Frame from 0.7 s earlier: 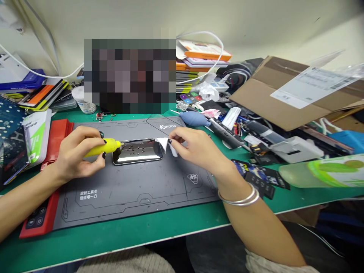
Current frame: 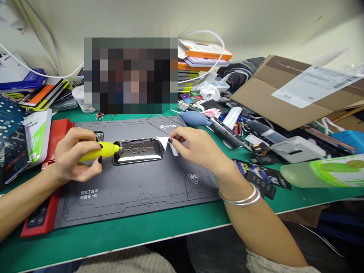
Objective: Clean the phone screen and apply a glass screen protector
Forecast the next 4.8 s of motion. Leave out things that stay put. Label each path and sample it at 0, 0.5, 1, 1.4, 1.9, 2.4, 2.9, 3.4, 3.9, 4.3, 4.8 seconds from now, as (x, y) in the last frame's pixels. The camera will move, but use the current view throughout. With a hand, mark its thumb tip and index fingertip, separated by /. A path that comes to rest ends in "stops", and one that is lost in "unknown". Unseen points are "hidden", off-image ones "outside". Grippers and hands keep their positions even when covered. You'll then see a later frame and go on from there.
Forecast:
yellow needle-tip squeeze bottle: (100, 151) (104, 153) (107, 154) (109, 155) (113, 156) (118, 155) (118, 154) (118, 154) (120, 155) (120, 154) (123, 154)
left hand: (101, 156)/(104, 152) (101, 158)/(105, 152) (104, 158)/(109, 153) (105, 158)/(111, 153) (108, 160)/(115, 155) (113, 161)/(119, 154) (113, 160)/(116, 152) (112, 159)/(118, 153) (114, 162)/(120, 156) (114, 160)/(119, 156) (114, 159)/(124, 155)
right hand: (176, 141)/(174, 144) (176, 141)/(174, 145) (176, 141)/(174, 144) (176, 141)/(174, 144) (175, 141)/(174, 145) (176, 141)/(174, 145) (175, 141)/(173, 145) (176, 142)/(174, 145) (175, 141)/(173, 145) (175, 141)/(173, 145) (184, 139)/(182, 142)

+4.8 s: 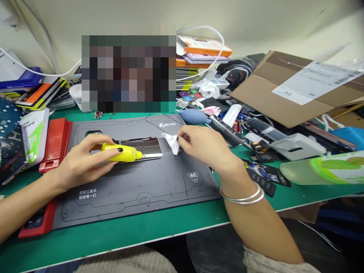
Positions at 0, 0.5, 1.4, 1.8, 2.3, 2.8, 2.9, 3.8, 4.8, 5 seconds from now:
yellow needle-tip squeeze bottle: (121, 153) (121, 152) (125, 160) (133, 163) (184, 121) (179, 130) (178, 131) (178, 132) (177, 136) (177, 136)
white cleaning wipe: (172, 142) (171, 134) stops
left hand: (112, 159)/(122, 154) (113, 157)/(121, 153) (119, 179)/(121, 187) (115, 196)/(122, 198) (104, 147)/(102, 142) (99, 141)/(102, 136) (99, 141)/(102, 136) (101, 142)/(103, 140) stops
right hand: (183, 138)/(181, 140) (170, 138)/(165, 140) (135, 177)/(121, 174) (131, 180)/(130, 168) (190, 122)/(182, 120) (182, 127)/(181, 125) (181, 128)/(181, 126) (181, 127)/(182, 126) (180, 133)/(179, 130) (182, 133)/(179, 131)

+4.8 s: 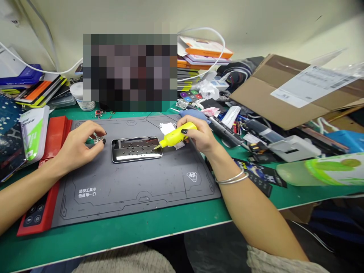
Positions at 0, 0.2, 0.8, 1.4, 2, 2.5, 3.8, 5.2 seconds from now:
yellow needle-tip squeeze bottle: (177, 136) (178, 136) (176, 137) (173, 138) (161, 144) (153, 146) (148, 141) (153, 140)
right hand: (181, 132)/(179, 130) (182, 133)/(180, 130) (181, 135)/(178, 131) (176, 136)/(175, 132) (164, 145)/(165, 138) (156, 151)/(157, 141) (151, 148)/(152, 136) (156, 144)/(157, 134)

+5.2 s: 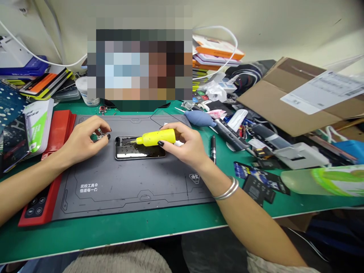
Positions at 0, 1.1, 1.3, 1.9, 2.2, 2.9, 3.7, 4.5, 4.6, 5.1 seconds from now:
yellow needle-tip squeeze bottle: (158, 138) (163, 133) (161, 134) (160, 136) (164, 134) (168, 132) (166, 136) (164, 138) stops
right hand: (160, 142)/(162, 133) (165, 139)/(167, 129) (164, 139)/(166, 129) (163, 140)/(165, 131) (166, 138)/(169, 129) (169, 136)/(172, 128) (166, 140)/(168, 132) (166, 141)/(169, 133) (165, 141)/(168, 134) (163, 144)/(166, 135)

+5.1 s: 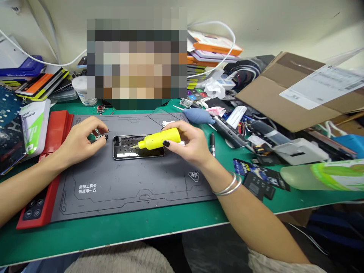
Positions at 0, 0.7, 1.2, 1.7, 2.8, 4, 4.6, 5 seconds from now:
yellow needle-tip squeeze bottle: (161, 140) (158, 144) (173, 129) (166, 132) (172, 131) (166, 135) stops
right hand: (161, 143)/(163, 134) (159, 147)/(161, 137) (174, 129)/(177, 124) (167, 134)/(169, 127) (174, 130)/(177, 126) (168, 135)/(170, 129) stops

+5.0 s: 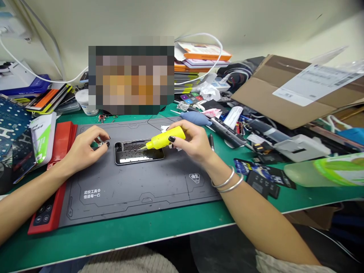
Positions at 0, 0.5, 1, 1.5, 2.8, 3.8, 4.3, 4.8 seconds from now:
yellow needle-tip squeeze bottle: (166, 139) (168, 139) (165, 142) (168, 141) (178, 133) (173, 130) stops
right hand: (167, 139)/(169, 132) (168, 139)/(170, 133) (166, 143)/(168, 136) (168, 139)/(170, 134) (180, 130)/(181, 127) (173, 127)/(177, 125) (173, 130)/(175, 126) (177, 128)/(179, 127)

